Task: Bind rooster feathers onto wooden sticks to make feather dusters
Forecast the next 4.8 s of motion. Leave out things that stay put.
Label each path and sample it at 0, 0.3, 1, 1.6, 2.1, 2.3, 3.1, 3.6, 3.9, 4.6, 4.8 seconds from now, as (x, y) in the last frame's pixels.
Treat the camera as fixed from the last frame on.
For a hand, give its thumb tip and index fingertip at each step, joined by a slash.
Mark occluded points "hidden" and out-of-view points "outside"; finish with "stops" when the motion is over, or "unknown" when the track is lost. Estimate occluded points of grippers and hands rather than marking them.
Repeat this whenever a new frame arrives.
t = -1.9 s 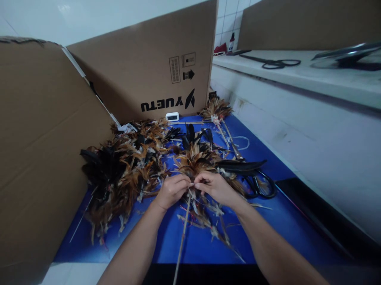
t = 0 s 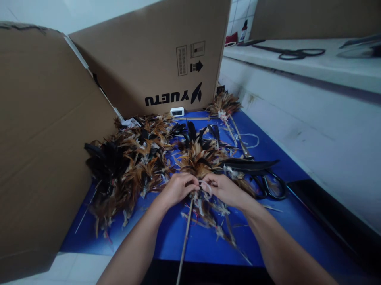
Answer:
feather duster on wooden stick: (195, 182) (193, 182) (193, 182) (194, 182) (193, 181) (194, 180) (193, 171) (194, 171) stops
left hand: (200, 187)/(198, 187) (198, 188)/(200, 187) (197, 186)/(198, 188) (194, 182)/(193, 185) (191, 185)/(192, 187) (192, 184)/(193, 187) (192, 183)/(196, 184) (191, 182)/(197, 181) (190, 182)/(196, 180) (190, 180)/(192, 182) (190, 179)/(191, 182)
right hand: (202, 185)/(202, 189) (202, 187)/(204, 191) (203, 184)/(199, 181) (201, 189)/(201, 198) (202, 181)/(195, 182) (200, 181)/(195, 180) (198, 177)/(191, 175) (198, 175)/(190, 174) (197, 174)/(194, 175) (201, 172)/(198, 170) (203, 171)/(200, 170)

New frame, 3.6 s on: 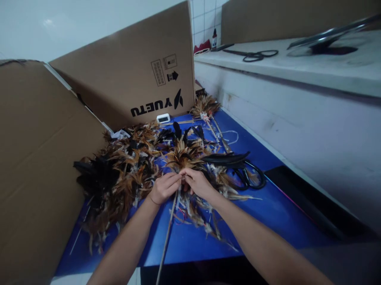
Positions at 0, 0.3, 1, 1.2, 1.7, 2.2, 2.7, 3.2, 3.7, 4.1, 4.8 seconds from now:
feather duster on wooden stick: (180, 174) (181, 173) (182, 173) (182, 172) (182, 171) (182, 172) (182, 173) (181, 171) (181, 169) (165, 167) (155, 164)
left hand: (178, 185)/(183, 183) (178, 185)/(183, 182) (177, 183)/(179, 185) (177, 182)/(178, 185) (175, 179)/(178, 179) (182, 178)/(179, 171) (182, 181)/(180, 171) (179, 180)/(178, 171) (176, 173)/(176, 174) (162, 164)/(170, 174) (155, 158)/(163, 170)
right hand: (184, 177)/(177, 177) (183, 177)/(180, 178) (187, 174)/(185, 173) (189, 173)/(187, 172) (188, 176)/(186, 173) (185, 173)/(185, 176) (186, 172)/(186, 175) (186, 170)/(186, 173) (182, 174)/(180, 177) (178, 178)/(178, 178) (166, 211)/(170, 214)

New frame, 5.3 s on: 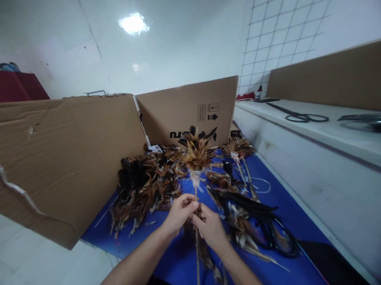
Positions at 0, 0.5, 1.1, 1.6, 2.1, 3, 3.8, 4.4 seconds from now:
feather duster on wooden stick: (195, 175) (184, 173) (179, 162) (163, 159) (162, 159) (179, 164) (187, 172) (177, 180)
strand of loose brown feathers: (210, 261) (210, 261) (210, 261) (210, 261) (212, 241) (207, 215) stops
left hand: (199, 203)/(198, 201) (191, 195)/(192, 197) (186, 180)/(189, 181) (169, 175)/(172, 173) (168, 176)/(172, 174) (179, 182)/(184, 182) (175, 178)/(183, 179) (176, 179)/(182, 183)
right hand: (190, 213)/(192, 214) (187, 219)/(187, 224) (189, 230)/(185, 217) (206, 226)/(202, 214) (216, 252)/(212, 229) (194, 212)/(191, 206) (177, 242)/(179, 240) (171, 254)/(176, 253)

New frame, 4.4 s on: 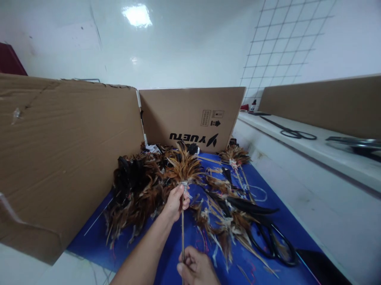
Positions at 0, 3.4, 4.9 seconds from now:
feather duster on wooden stick: (183, 184) (192, 194) (184, 188)
left hand: (184, 184)/(188, 188) (198, 199)/(198, 205) (189, 190)/(194, 192)
right hand: (178, 267)/(181, 265) (160, 164)/(162, 161) (183, 208)/(175, 204)

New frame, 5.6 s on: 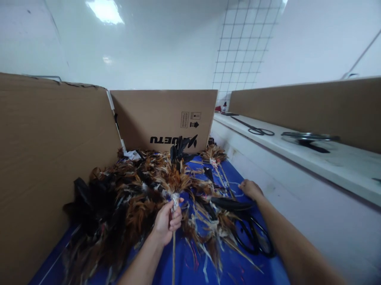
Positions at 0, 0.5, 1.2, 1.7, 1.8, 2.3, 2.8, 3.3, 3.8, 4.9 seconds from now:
feather duster on wooden stick: (175, 199) (174, 199) (175, 200) (176, 202) (177, 202) (178, 205) stops
large black-handled scissors: (250, 232) (250, 232) (250, 232) (250, 232) (250, 232) (250, 232) (250, 232) (246, 235) (251, 242) (245, 236)
loop of white string: (236, 189) (234, 190) (229, 191) (238, 188) (238, 189) (248, 194) (240, 192) (240, 189) (239, 189) (220, 217)
left hand: (175, 201)/(182, 200) (169, 196)/(181, 199) (173, 198)/(182, 201) (176, 200)/(184, 204) (177, 200)/(184, 204) (184, 206)/(182, 211) (228, 206)/(228, 193) (240, 185)/(238, 189) (233, 175)/(230, 178) (223, 220)/(225, 218)
right hand: (238, 181)/(239, 179) (250, 153)/(250, 157) (234, 192)/(235, 195) (240, 185)/(240, 188) (240, 186)/(240, 188) (250, 193)/(250, 197) (245, 194)/(243, 196) (252, 235)/(251, 225) (268, 258)/(268, 246) (249, 235)/(241, 223)

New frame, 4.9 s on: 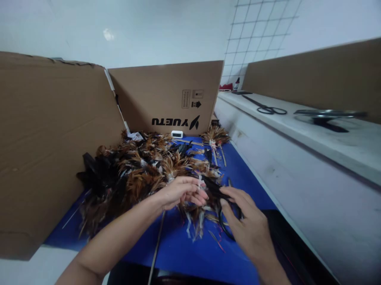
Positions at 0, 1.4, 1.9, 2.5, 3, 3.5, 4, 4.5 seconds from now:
large black-handled scissors: (224, 203) (230, 210) (230, 210) (230, 210) (230, 210) (230, 210) (230, 210) (233, 213)
loop of white string: (199, 184) (181, 193) (182, 191) (181, 190) (182, 191) (181, 198) (181, 201) (182, 197)
left hand: (202, 187)/(206, 187) (180, 190)/(179, 192) (179, 187)/(177, 189) (179, 188)/(178, 193) (182, 191)/(181, 197) (181, 191)/(180, 196) (181, 192)/(182, 197) (180, 190)/(181, 194)
right hand: (224, 201)/(221, 192) (185, 190)/(185, 197) (186, 190)/(187, 197) (183, 193)/(183, 194) (184, 190)/(184, 195) (186, 190)/(185, 193) (187, 190)/(183, 182) (240, 224)/(246, 223)

